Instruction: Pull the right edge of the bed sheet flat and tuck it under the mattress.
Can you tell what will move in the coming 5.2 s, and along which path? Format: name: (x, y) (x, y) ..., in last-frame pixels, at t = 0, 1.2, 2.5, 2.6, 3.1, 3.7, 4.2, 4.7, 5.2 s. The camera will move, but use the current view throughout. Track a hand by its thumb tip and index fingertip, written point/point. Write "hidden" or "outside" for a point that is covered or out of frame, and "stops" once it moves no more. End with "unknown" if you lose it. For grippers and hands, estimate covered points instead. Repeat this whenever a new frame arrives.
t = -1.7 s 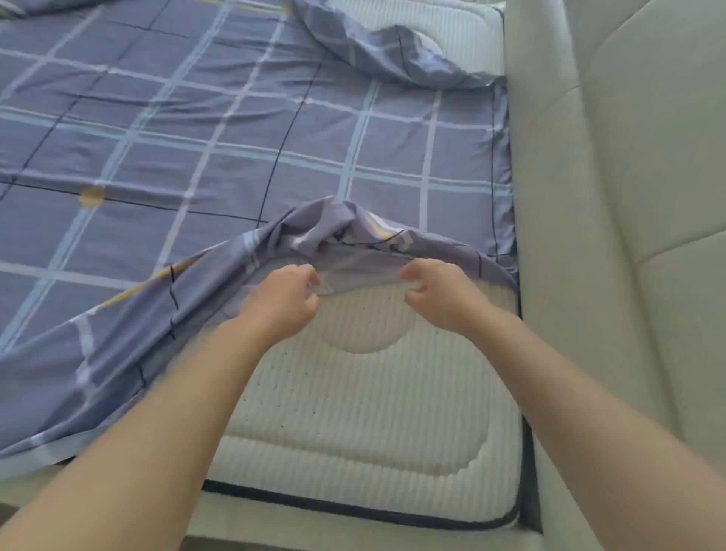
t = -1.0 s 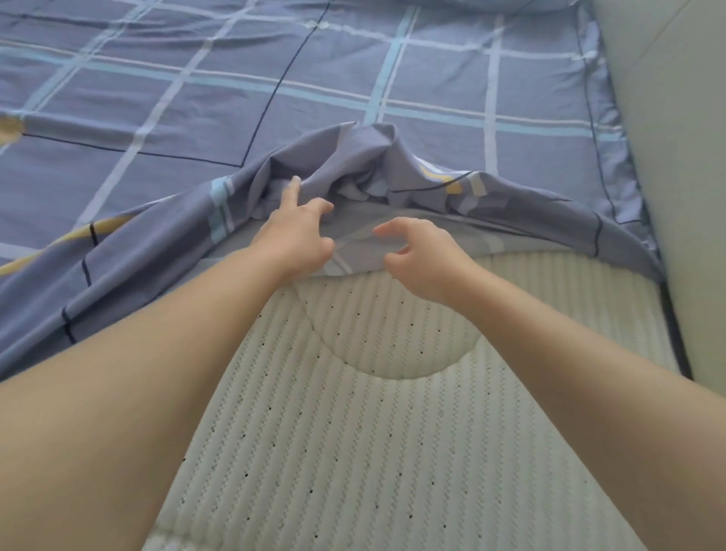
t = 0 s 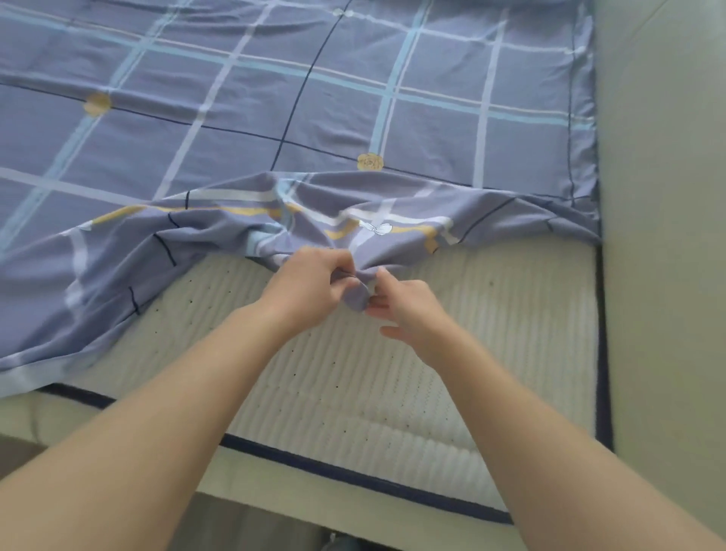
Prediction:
purple plaid bed sheet: (284, 148) (326, 422) (416, 356) (425, 355) (434, 337) (461, 361) (432, 368) (407, 371) (339, 373)
left hand: (355, 276)/(354, 281) outside (498, 444)/(495, 429) (533, 442)/(511, 426) (519, 414)/(532, 443) (545, 500)/(537, 470) (502, 525)/(500, 531) (359, 508)/(357, 516) (242, 493)/(212, 497)
right hand: (377, 273)/(359, 297) (490, 497)/(512, 496) (530, 465)/(543, 456) (507, 456)/(504, 446) (527, 435)/(522, 448) outside/(615, 512) outside/(607, 544) outside outside/(317, 546)

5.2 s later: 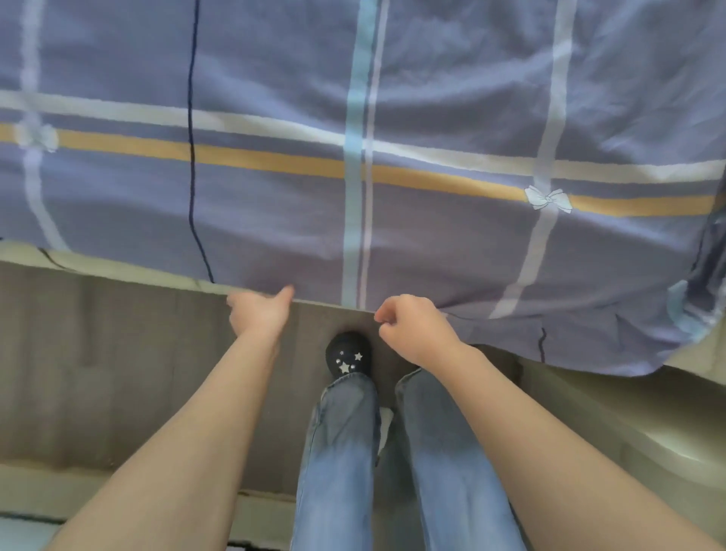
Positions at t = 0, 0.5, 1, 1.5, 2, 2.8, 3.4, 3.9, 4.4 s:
purple plaid bed sheet: (374, 159) (350, 153) (323, 165) (315, 137) (315, 137) (389, 122) (406, 115) (412, 103) (403, 103)
left hand: (289, 286)/(259, 295) (233, 269)/(223, 261) (259, 396)/(246, 412) (145, 295)/(136, 294) (208, 249)/(217, 248) (584, 189)/(588, 188) (621, 182)/(629, 172) (686, 132)/(700, 112) (680, 99)/(697, 85)
right hand: (394, 325)/(378, 322) (312, 307)/(300, 308) (263, 305)/(259, 311) (222, 283)/(220, 277) (314, 253)/(323, 259) (686, 261)/(715, 234) (699, 218)/(665, 250) (694, 147)/outside (702, 140)/(698, 174)

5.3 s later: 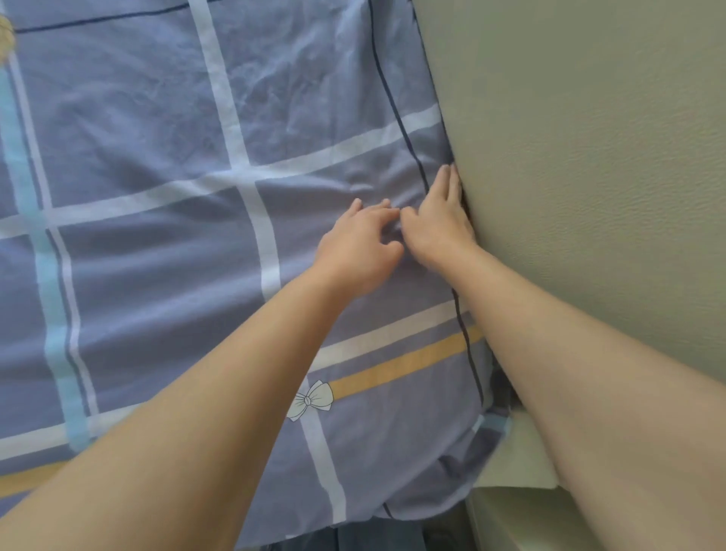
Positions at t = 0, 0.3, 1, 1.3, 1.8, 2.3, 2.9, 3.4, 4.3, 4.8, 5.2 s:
purple plaid bed sheet: (227, 244) (227, 251) (240, 275) (238, 296) (242, 312) (256, 319) (259, 331) (249, 348) (157, 371) (150, 350) (171, 367)
left hand: (391, 241)/(402, 198) (389, 243)/(399, 206) (429, 338)/(444, 309) (422, 365)/(442, 338) (405, 365)/(398, 359) (430, 385)/(412, 384) (394, 435)/(366, 453) (393, 460)/(382, 477) (131, 547)/(133, 523) (145, 504)/(141, 508) (174, 485)/(179, 512)
right hand: (407, 205)/(448, 163) (406, 195)/(461, 170) (470, 360)/(465, 356) (465, 379)/(487, 336) (488, 383)/(492, 375) (513, 400)/(502, 399) (463, 428)/(445, 436) (480, 461)/(470, 464) (284, 462)/(311, 464) (318, 516)/(344, 524) (320, 463)/(314, 493)

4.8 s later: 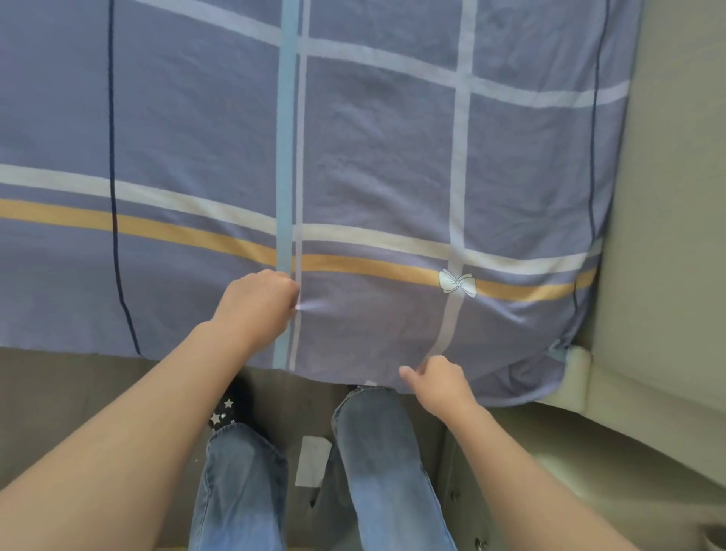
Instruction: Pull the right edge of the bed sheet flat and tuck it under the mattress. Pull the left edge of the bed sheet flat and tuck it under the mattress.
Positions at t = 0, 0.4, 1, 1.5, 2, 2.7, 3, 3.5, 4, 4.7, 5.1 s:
purple plaid bed sheet: (318, 187) (323, 210) outside outside outside outside outside outside outside outside outside
left hand: (292, 299)/(284, 302) (305, 299)/(304, 319) (275, 333)/(279, 331) outside outside outside outside outside outside outside outside
right hand: (405, 365)/(416, 381) (415, 329)/(411, 346) (402, 347)/(391, 349) outside/(9, 280) outside outside outside outside outside outside unknown

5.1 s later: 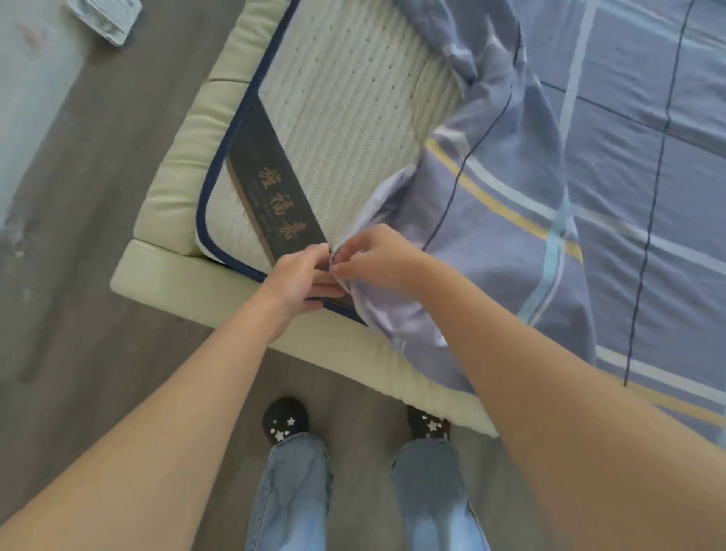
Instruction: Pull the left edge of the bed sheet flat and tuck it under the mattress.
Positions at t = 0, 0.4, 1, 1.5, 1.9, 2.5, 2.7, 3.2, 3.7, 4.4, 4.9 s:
purple plaid bed sheet: (556, 216) (482, 226) (435, 215) (386, 190) (320, 193) (267, 215) (267, 215) (304, 239) (306, 241) (269, 239) (233, 237)
left hand: (334, 252)/(353, 268) (247, 261)/(240, 250) (174, 267)/(183, 261) (160, 206)/(175, 231) (60, 223)/(56, 240) (41, 258)/(55, 265) (71, 260)/(78, 267) (196, 269)/(187, 282) (221, 251)/(220, 263) (137, 308)/(122, 302) (105, 301)/(100, 302)
right hand: (332, 267)/(331, 273) (200, 367)/(192, 363) (236, 246)/(242, 256) (150, 263)/(142, 272) (108, 245)/(114, 255) (168, 261)/(160, 269) (191, 271)/(182, 276) (253, 283)/(248, 288) (247, 281)/(244, 288) (193, 287)/(184, 295) (173, 282)/(177, 292)

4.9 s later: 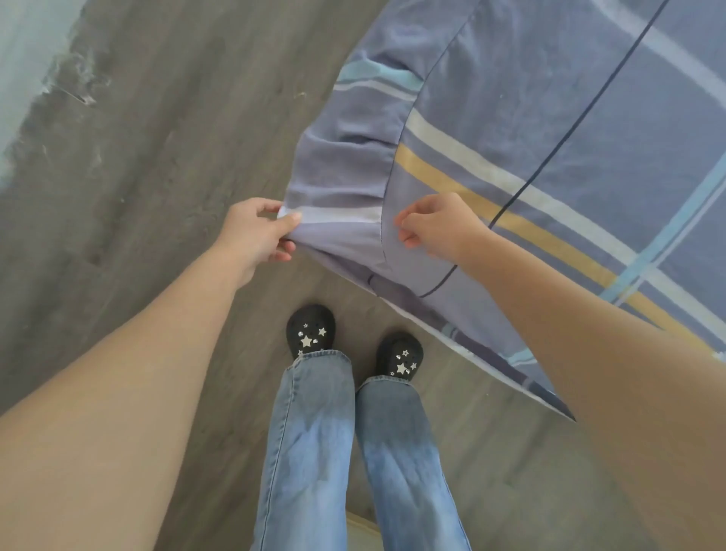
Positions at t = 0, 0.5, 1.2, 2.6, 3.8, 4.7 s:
purple plaid bed sheet: (533, 182) (554, 172) (584, 199) (568, 170) outside outside
left hand: (296, 215)/(291, 215) (309, 205)/(315, 195) (450, 180)/(448, 194) (315, 187)/(308, 173) unknown
right hand: (410, 217)/(397, 229) (432, 214)/(421, 222) (488, 221)/(469, 226) (474, 195)/(457, 203) unknown

